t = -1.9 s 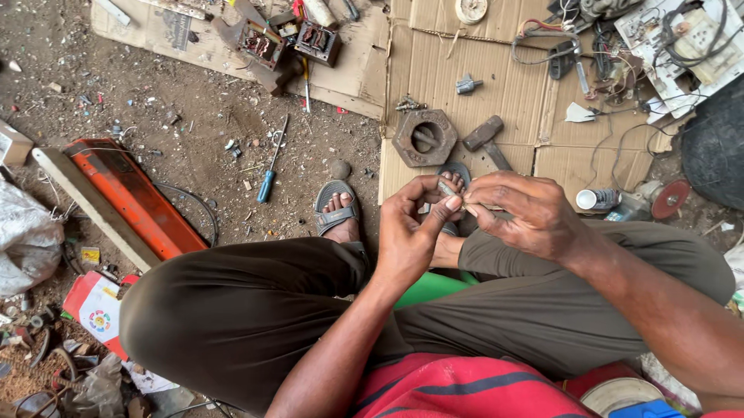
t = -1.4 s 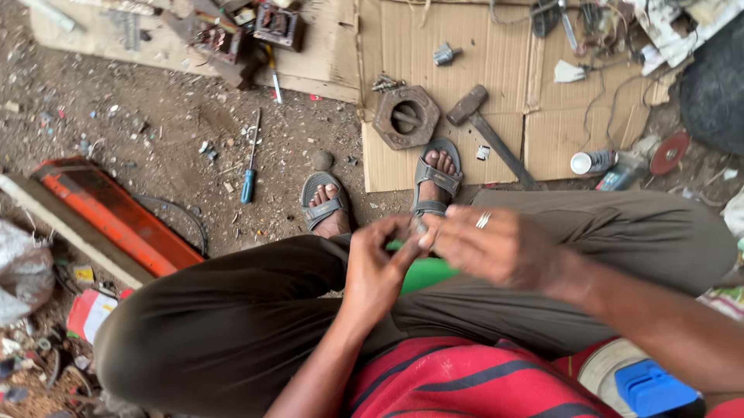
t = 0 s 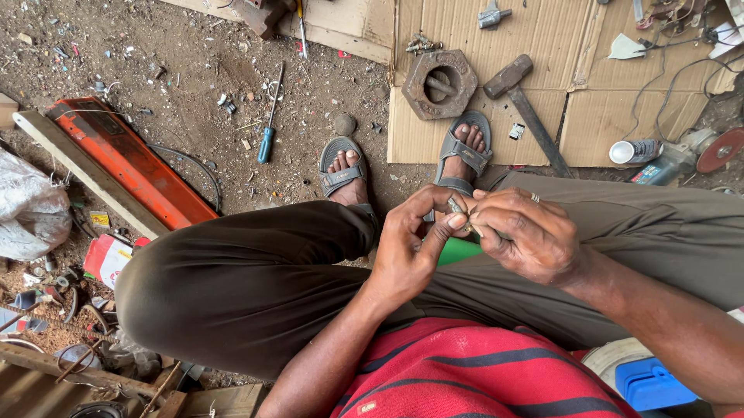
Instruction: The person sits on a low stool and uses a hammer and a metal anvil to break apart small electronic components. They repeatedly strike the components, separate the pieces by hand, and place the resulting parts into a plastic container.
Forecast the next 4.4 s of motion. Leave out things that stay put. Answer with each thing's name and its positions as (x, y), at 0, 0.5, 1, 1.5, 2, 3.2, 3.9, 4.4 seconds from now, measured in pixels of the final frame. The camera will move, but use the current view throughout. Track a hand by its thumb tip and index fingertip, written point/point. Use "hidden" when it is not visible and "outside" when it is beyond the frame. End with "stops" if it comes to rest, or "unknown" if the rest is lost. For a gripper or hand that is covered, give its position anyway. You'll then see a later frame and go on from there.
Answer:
small metal pin component: (456, 208) (468, 223) (468, 215) (463, 218) (460, 216) (452, 205) (451, 206) (462, 207)
left hand: (463, 218)/(463, 212) (461, 230)/(464, 215) (456, 233)/(467, 224) (458, 222)/(450, 213) (455, 217)/(453, 209) (454, 209)/(447, 196) (458, 205)/(459, 204) (458, 217)/(456, 204)
right hand: (478, 223)/(480, 212) (477, 223)/(485, 211) (478, 214)/(483, 203) (469, 228)/(472, 205) (467, 225)/(474, 207) (469, 213)/(469, 200) (472, 213)/(470, 204) (475, 206)/(465, 199)

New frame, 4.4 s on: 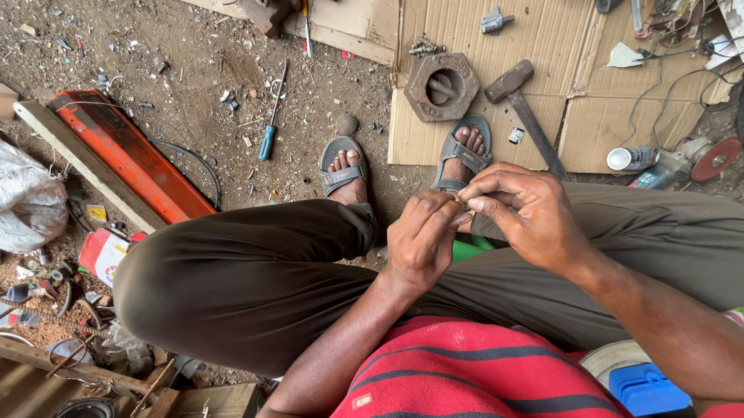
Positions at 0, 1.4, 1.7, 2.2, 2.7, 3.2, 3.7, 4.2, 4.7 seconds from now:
small metal pin component: (464, 204) (462, 195) (453, 197) stops
left hand: (460, 214)/(458, 201) (456, 215)/(458, 199) (452, 205)/(452, 194) (447, 210)/(448, 196) (457, 200)/(457, 195) (456, 211)/(458, 196) (449, 204)/(445, 177) (451, 206)/(452, 185) (452, 204)/(457, 193)
right hand: (476, 204)/(467, 197) (474, 192)/(469, 190) (474, 195)/(468, 187) (467, 202)/(471, 190) (473, 203)/(470, 196) (477, 191)/(474, 183) (463, 209)/(453, 181) (468, 198)/(474, 185) (462, 203)/(463, 186)

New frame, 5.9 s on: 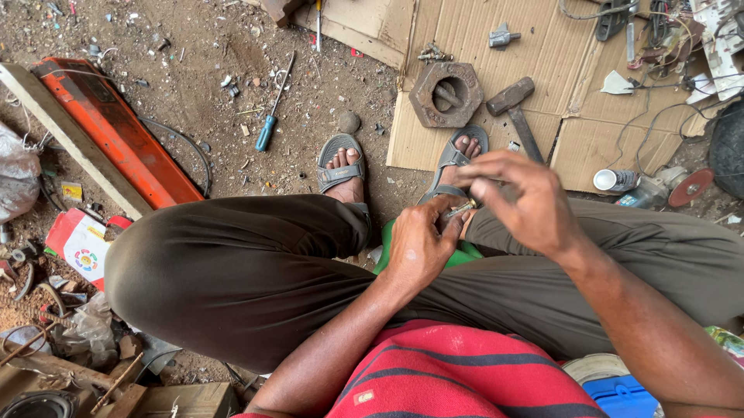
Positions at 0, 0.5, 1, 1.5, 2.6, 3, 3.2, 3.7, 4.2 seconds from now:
bunch of small metal pins: (434, 53) (434, 53) (434, 53) (434, 53) (431, 40) (425, 40) (427, 33) (432, 35) (456, 21)
left hand: (464, 216)/(460, 204) (446, 117)/(439, 102) outside outside (413, 48)/(413, 32) (410, 47)/(414, 34) (416, 38)/(424, 18) (423, 32)/(429, 16) (430, 34)/(425, 23)
right hand: (473, 185)/(464, 169) (694, 129)/(693, 108) (655, 188)/(648, 171) (658, 218)/(648, 193) (514, 53)/(513, 54) (451, 32)/(439, 21) (452, 37)/(433, 15) (455, 38)/(442, 22) (461, 18)/(461, 12)

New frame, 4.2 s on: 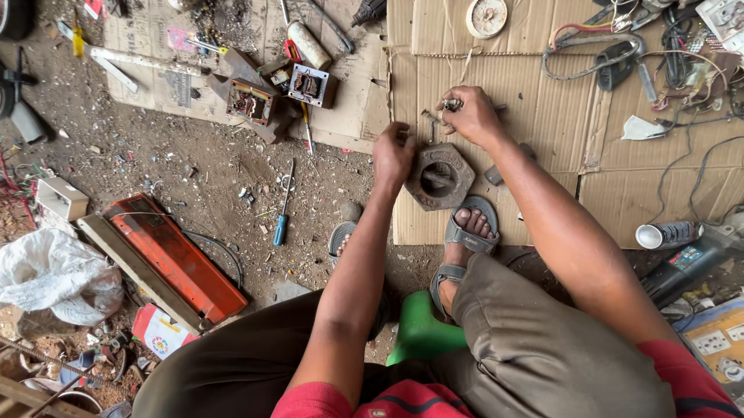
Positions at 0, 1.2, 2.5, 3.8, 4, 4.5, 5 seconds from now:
bunch of small metal pins: (439, 114) (420, 109) stops
grey metal part with shaft: hidden (497, 101) (565, 96) stops
white ceramic socket: hidden hidden hidden outside outside outside (361, 23)
left hand: (413, 137)/(407, 126) (410, 123)/(397, 101) outside outside outside outside (376, 40)/(371, 14)
right hand: (442, 115)/(440, 109) (506, 110)/(508, 90) (548, 119)/(559, 99) outside outside outside (450, 22)/(444, 12)

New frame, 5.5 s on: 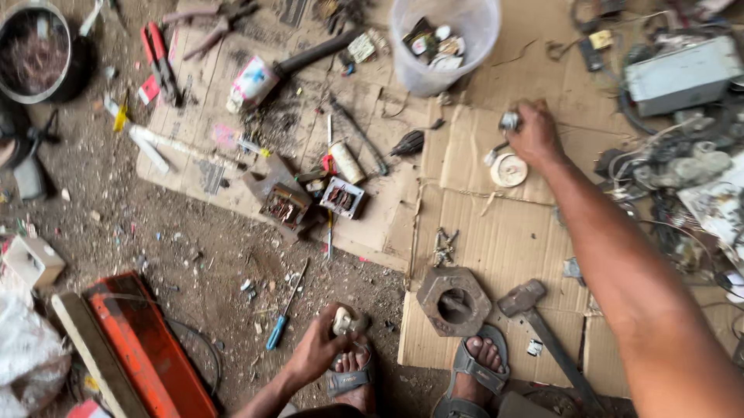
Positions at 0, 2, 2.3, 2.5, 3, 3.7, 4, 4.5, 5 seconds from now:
white ceramic socket: (344, 322) hidden hidden (275, 220) outside outside outside outside outside
pink-handled pliers: (223, 16) hidden hidden (355, 231) outside outside outside outside outside
right hand: (507, 129)/(510, 108) (503, 124)/(512, 90) (468, 157)/(475, 137) (399, 280)/(373, 270) outside outside outside outside outside

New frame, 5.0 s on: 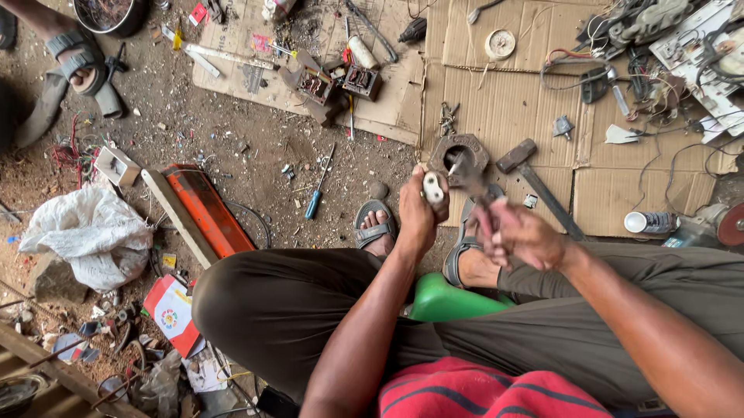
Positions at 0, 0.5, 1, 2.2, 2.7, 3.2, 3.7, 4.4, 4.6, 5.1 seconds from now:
white ceramic socket: (434, 189) (425, 179) (425, 169) (421, 165) (423, 158) (419, 164) (411, 168) (410, 172) (408, 174) (405, 180)
pink-handled pliers: (475, 188) (473, 131) (471, 159) (476, 133) (458, 171) (451, 186) (440, 185) (472, 136) (469, 133) (481, 149)
left hand: (418, 171)/(442, 189) (406, 168)/(431, 177) (404, 157)/(433, 163) (402, 155)/(422, 155) (407, 149)/(420, 145) (414, 152)/(422, 160) (390, 154)/(410, 165) (390, 156)/(409, 161) (388, 155)/(414, 162) (384, 156)/(399, 163)
right hand: (494, 236)/(473, 224) (485, 152)/(480, 137) (511, 184)/(491, 168) (495, 167)/(490, 145) (476, 210)/(474, 189) (462, 215)/(466, 199) (452, 223)/(454, 208) (487, 164)/(485, 153) (487, 150)/(491, 145) (484, 183)/(491, 173)

